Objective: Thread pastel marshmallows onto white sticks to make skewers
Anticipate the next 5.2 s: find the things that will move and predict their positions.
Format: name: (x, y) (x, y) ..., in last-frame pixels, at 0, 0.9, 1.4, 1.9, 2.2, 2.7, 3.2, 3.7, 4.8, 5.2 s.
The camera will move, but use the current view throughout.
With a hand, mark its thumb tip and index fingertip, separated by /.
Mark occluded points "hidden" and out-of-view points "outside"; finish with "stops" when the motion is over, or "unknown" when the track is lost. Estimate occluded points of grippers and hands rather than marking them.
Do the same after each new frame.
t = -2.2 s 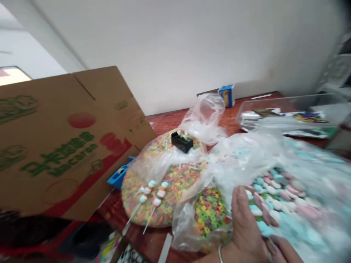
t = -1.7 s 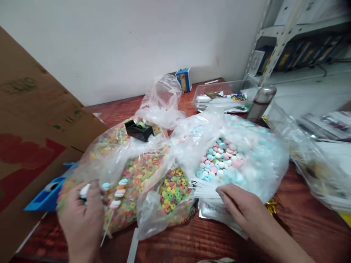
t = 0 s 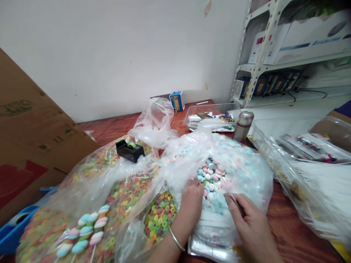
white skewer stick: (234, 199) (209, 202) (208, 203) (208, 203) (206, 206) (192, 221) (185, 223) (189, 219) (194, 214) (203, 220)
blue and white marshmallow: hidden (196, 185) (199, 188) (203, 192) (202, 199) (188, 216) (180, 219) (185, 215) (189, 208) (202, 213)
left hand: (202, 190)/(207, 194) (199, 184)/(197, 179) (202, 190)/(199, 184) (205, 198)/(205, 190) (196, 214)/(199, 196) (163, 215)/(169, 218) (167, 215)/(170, 215) (165, 211)/(172, 210) (183, 208)/(183, 204) (197, 213)/(198, 209)
right hand: (228, 200)/(223, 199) (218, 220)/(208, 205) (216, 215)/(207, 209) (214, 212)/(206, 211) (206, 207)/(206, 215) (192, 223)/(195, 231) (190, 225)/(189, 234) (189, 221)/(192, 232) (195, 223)/(190, 217) (204, 223)/(202, 233)

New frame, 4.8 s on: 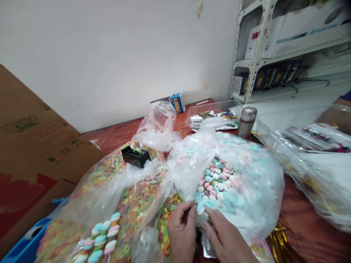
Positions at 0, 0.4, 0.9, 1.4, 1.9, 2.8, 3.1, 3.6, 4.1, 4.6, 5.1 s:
white skewer stick: (206, 215) (217, 220) (238, 199) (236, 204) (231, 215) (225, 213) (220, 215) (211, 223) (206, 223) (207, 226) (208, 220)
blue and white marshmallow: (201, 209) (214, 214) (236, 193) (233, 200) (228, 211) (223, 209) (218, 210) (210, 221) (205, 222) (206, 226) (207, 219)
blue and white marshmallow: hidden hidden hidden hidden (211, 187) (216, 194) (214, 202) (201, 214) (195, 216) (195, 218) (198, 211)
left hand: (195, 210)/(194, 205) (210, 214)/(211, 209) (209, 185)/(212, 178) (210, 181)/(211, 174) (216, 190)/(210, 181) (219, 199)/(218, 191) (212, 211)/(215, 198) (181, 212)/(186, 215) (183, 216)/(185, 215) (188, 215)/(186, 215) (185, 217)/(188, 209)
right hand: (209, 224)/(202, 218) (218, 224)/(216, 234) (236, 197)/(230, 204) (235, 205)/(233, 216) (232, 219)/(232, 234) (225, 216)/(223, 229) (221, 216)/(220, 224) (216, 227)/(220, 241) (213, 230)/(214, 239) (212, 233)/(216, 243) (211, 226)/(214, 241)

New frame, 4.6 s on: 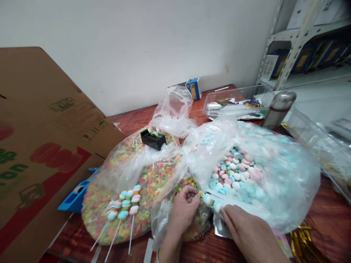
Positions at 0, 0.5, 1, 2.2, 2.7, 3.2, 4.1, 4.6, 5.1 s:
white skewer stick: (219, 207) (221, 202) (223, 208) (234, 197) (263, 180) (269, 182) (271, 180) (262, 185) (251, 205)
blue and white marshmallow: (218, 207) (220, 201) (223, 207) hidden (263, 178) (268, 180) (269, 175) (258, 176) (251, 205)
blue and white marshmallow: (207, 199) (211, 193) (213, 198) hidden (259, 168) (264, 169) (266, 164) (253, 165) (244, 191)
blue and white marshmallow: hidden hidden hidden hidden hidden hidden (246, 161) (248, 184) (229, 173)
yellow cereal ring: hidden hidden (201, 192) hidden (254, 163) (260, 162) (261, 158) (248, 157) (237, 183)
left hand: (201, 195)/(198, 195) (198, 196)/(202, 189) (202, 195)/(201, 195) (223, 176)/(233, 189) (239, 163)/(248, 163) (235, 154)/(241, 150) (246, 163)/(242, 158) (257, 190)/(245, 181) (234, 179)/(227, 168)

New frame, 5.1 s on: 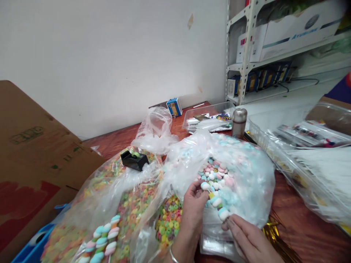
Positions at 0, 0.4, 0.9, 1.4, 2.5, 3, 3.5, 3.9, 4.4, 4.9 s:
white skewer stick: (224, 215) (225, 217) (224, 216) (221, 212) (202, 224) (148, 236) (93, 247) outside stops
blue and white marshmallow: (224, 214) (224, 215) (223, 214) (220, 211) (201, 228) (159, 239) (119, 250) (90, 258) stops
blue and white marshmallow: (217, 202) (216, 204) (216, 201) (215, 199) (194, 218) (155, 228) (118, 237) (91, 244) stops
blue and white marshmallow: (205, 186) (204, 187) (206, 187) (208, 189) (188, 207) (151, 216) (118, 225) (94, 232) stops
white skewer stick: hidden hidden hidden hidden hidden hidden hidden hidden (203, 222) (203, 231)
left hand: (211, 191)/(205, 181) (206, 187)/(203, 182) (207, 188)/(204, 184) (209, 190)/(206, 186) (182, 203)/(185, 191) unknown
right hand: (229, 227)/(229, 238) (228, 225)/(229, 240) (227, 221)/(226, 236) (222, 216)/(219, 230) unknown

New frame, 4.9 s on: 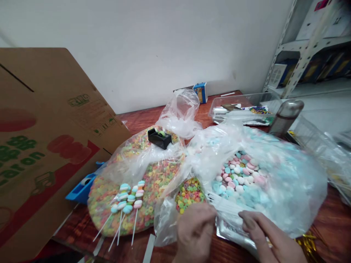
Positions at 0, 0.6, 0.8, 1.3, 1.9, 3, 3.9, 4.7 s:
white skewer stick: (229, 213) (253, 198) (259, 189) (255, 183) (249, 175) (247, 182) (245, 183) (217, 196)
blue and white marshmallow: hidden hidden hidden hidden (234, 169) (228, 168) (234, 175) (212, 194)
left hand: (217, 220)/(221, 216) (194, 187)/(200, 186) (221, 180)/(227, 179) (225, 171)/(229, 167) (233, 169)/(232, 165) (231, 171)/(227, 165) (235, 180)/(236, 171) (194, 188)/(197, 190)
right hand: (242, 221)/(237, 215) (259, 207)/(251, 197) (265, 197)/(258, 189) (243, 169)/(239, 168) (242, 173)/(241, 176) (260, 198)/(248, 182) (257, 204)/(245, 186) (231, 207)/(222, 206)

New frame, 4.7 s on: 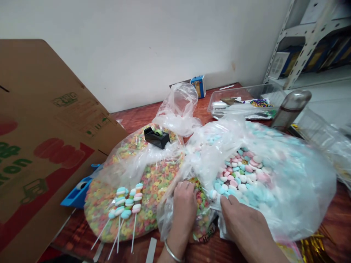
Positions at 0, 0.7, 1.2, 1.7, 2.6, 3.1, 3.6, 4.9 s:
white skewer stick: (219, 198) (218, 202) (225, 202) (224, 208) (231, 203) (251, 200) (294, 188) (286, 197)
blue and white marshmallow: (214, 195) (213, 198) (219, 198) (218, 205) (225, 199) (247, 196) (291, 180) (281, 178)
green cereal ring: hidden hidden (213, 195) (213, 201) (218, 195) (251, 186) (291, 176) (279, 173)
green cereal ring: hidden hidden hidden (206, 194) (218, 189) (253, 181) (291, 173) (279, 170)
left hand: (194, 190)/(198, 191) (207, 192)/(204, 198) (203, 198)/(204, 199) (209, 195)/(204, 192) (218, 186)/(221, 186) (249, 190)/(249, 193) (255, 160)/(263, 156) (265, 179)/(259, 174)
right hand: (235, 209)/(225, 209) (231, 214)/(222, 210) (231, 211)/(227, 211) (232, 219)/(226, 220) (236, 213)/(225, 205) (251, 200)/(236, 200) (294, 186)/(271, 185) (274, 190)/(266, 188)

